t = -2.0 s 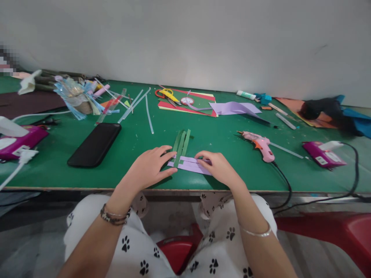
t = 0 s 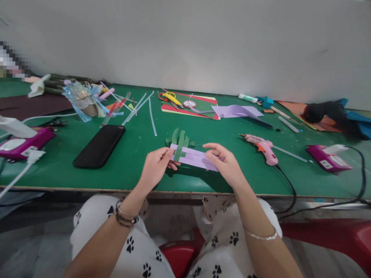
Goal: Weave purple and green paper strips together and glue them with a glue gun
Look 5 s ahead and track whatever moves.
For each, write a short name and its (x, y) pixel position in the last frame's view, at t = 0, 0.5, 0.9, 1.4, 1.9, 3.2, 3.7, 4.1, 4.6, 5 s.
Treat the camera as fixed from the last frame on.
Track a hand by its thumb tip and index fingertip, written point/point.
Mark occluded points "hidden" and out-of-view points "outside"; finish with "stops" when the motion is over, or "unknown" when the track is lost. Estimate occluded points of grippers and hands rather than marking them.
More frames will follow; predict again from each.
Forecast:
woven purple and green paper strips: (190, 155) (199, 157) (198, 159) (200, 159) (201, 160) (202, 158) (197, 159) (196, 159) (192, 155) (193, 151)
left hand: (174, 149)/(176, 157) (185, 152)/(184, 165) (190, 160)/(187, 170) (189, 158)/(188, 166) (188, 156)/(186, 166) (193, 165)/(194, 178) (191, 162)/(189, 172) (187, 159)/(185, 166) (186, 155)/(184, 159) (185, 153)/(181, 155)
right hand: (207, 154)/(203, 147) (199, 151)/(197, 154) (196, 152)/(199, 162) (199, 152)/(200, 163) (202, 151)/(203, 161) (199, 153)/(201, 165) (200, 153)/(199, 161) stops

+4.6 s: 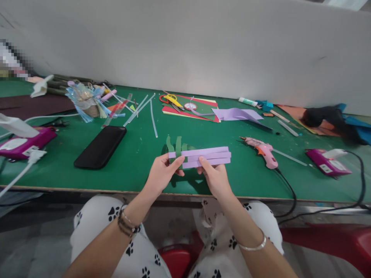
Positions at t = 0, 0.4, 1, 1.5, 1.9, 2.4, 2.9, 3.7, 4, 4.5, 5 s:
woven purple and green paper strips: (192, 157) (194, 153) (194, 152) (195, 152) (197, 153) (196, 154) (191, 159) (193, 158) (189, 156) (177, 138) (189, 159)
left hand: (187, 157)/(184, 161) (186, 155)/(182, 157) (182, 150)/(176, 158) (181, 149)/(175, 157) (183, 152)/(178, 158) (176, 155)/(178, 157) (178, 155)/(179, 150) (181, 158)/(176, 167) (179, 156)/(174, 164) (173, 145)/(171, 152) (175, 162)/(181, 157)
right hand: (199, 157)/(200, 165) (201, 155)/(199, 162) (202, 155)/(200, 163) (204, 154)/(202, 165) (208, 152)/(205, 162) (210, 160)/(209, 158) (212, 163)/(207, 160) (205, 158)/(207, 158) (201, 160)/(203, 162) (208, 155)/(210, 148) (219, 152)/(218, 149)

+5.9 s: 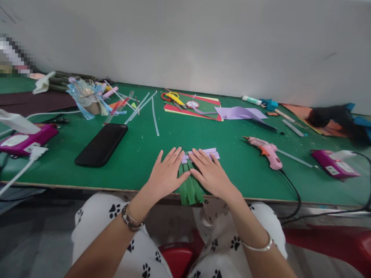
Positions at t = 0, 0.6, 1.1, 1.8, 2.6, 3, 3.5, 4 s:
right hand: (189, 169)/(187, 154) (190, 170)/(188, 154) (190, 170)/(189, 154) (200, 208)/(187, 170) (196, 185)/(188, 170) (197, 175)/(200, 165) (200, 175)/(198, 166) (200, 177)/(202, 171)

